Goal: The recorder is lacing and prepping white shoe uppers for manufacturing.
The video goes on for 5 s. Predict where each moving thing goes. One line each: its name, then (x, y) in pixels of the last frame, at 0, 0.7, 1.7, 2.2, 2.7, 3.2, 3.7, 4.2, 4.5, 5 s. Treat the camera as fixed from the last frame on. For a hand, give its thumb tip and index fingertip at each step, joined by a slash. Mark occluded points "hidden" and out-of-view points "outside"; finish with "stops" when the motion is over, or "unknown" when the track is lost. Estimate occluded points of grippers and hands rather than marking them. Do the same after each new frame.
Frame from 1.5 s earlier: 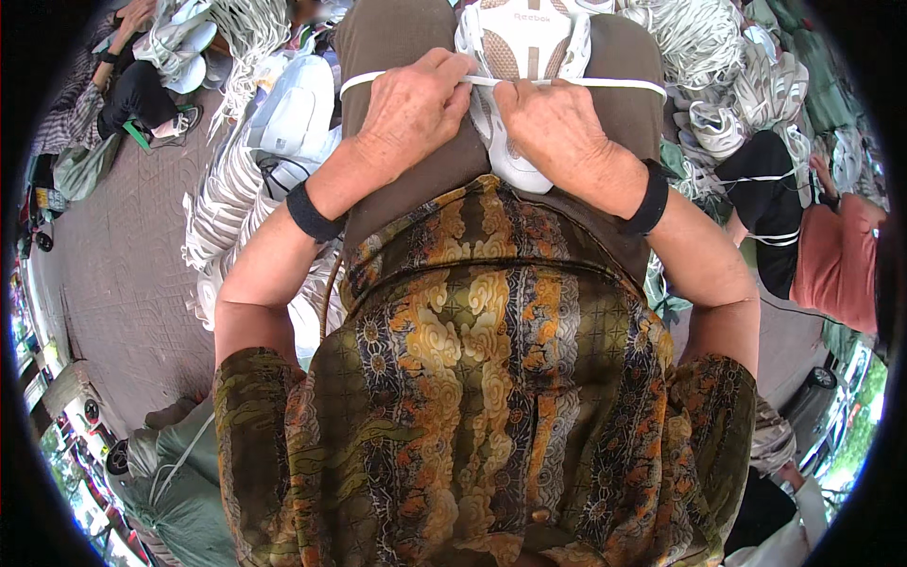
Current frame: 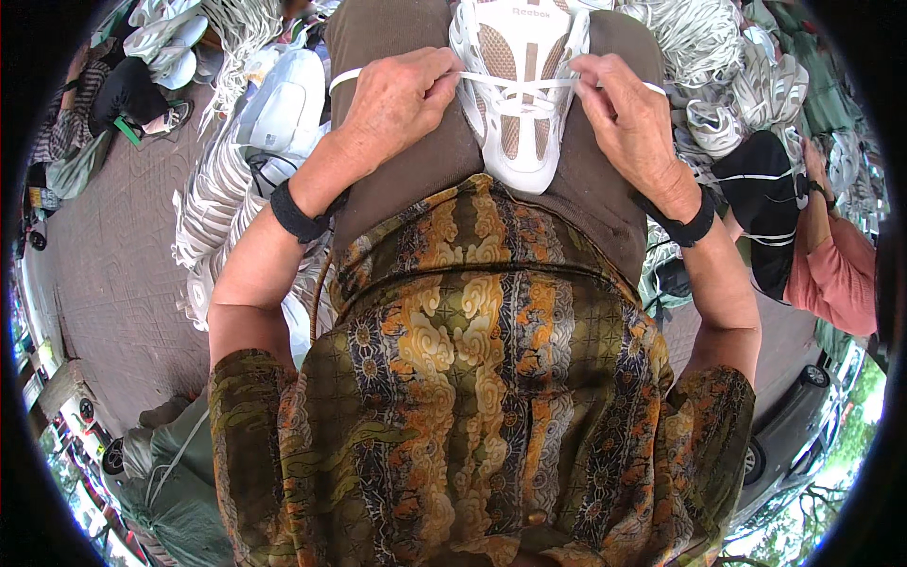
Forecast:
flat white shoelace: (519, 88) (516, 95) (556, 105) (548, 107) (536, 97) (527, 103) (501, 97) stops
left hand: (453, 76)/(456, 67) (413, 70)/(408, 73) (177, 96)/(174, 101) (132, 159)/(134, 160) (124, 200)/(120, 196) (121, 221)/(119, 217) (131, 243)/(126, 240) (140, 276)/(139, 273) (132, 279)/(130, 277) (137, 254)/(134, 249)
right hand: (579, 93)/(574, 71) (613, 99)/(598, 84) (802, 295)/(805, 294) (802, 351)/(803, 346) (800, 345)/(799, 336) (781, 361)/(781, 355) (760, 226)/(757, 220) (592, 100)/(583, 96) (584, 98)/(575, 90) (575, 98)/(562, 84)

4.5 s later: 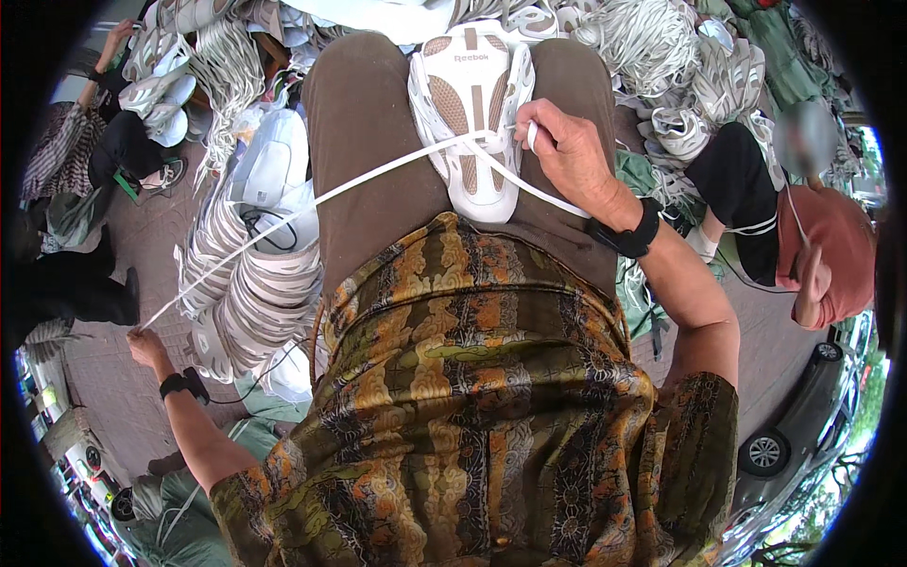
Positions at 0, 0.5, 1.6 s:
left hand: (139, 329)/(137, 326) (145, 303)/(141, 298) (427, 138)/(428, 129)

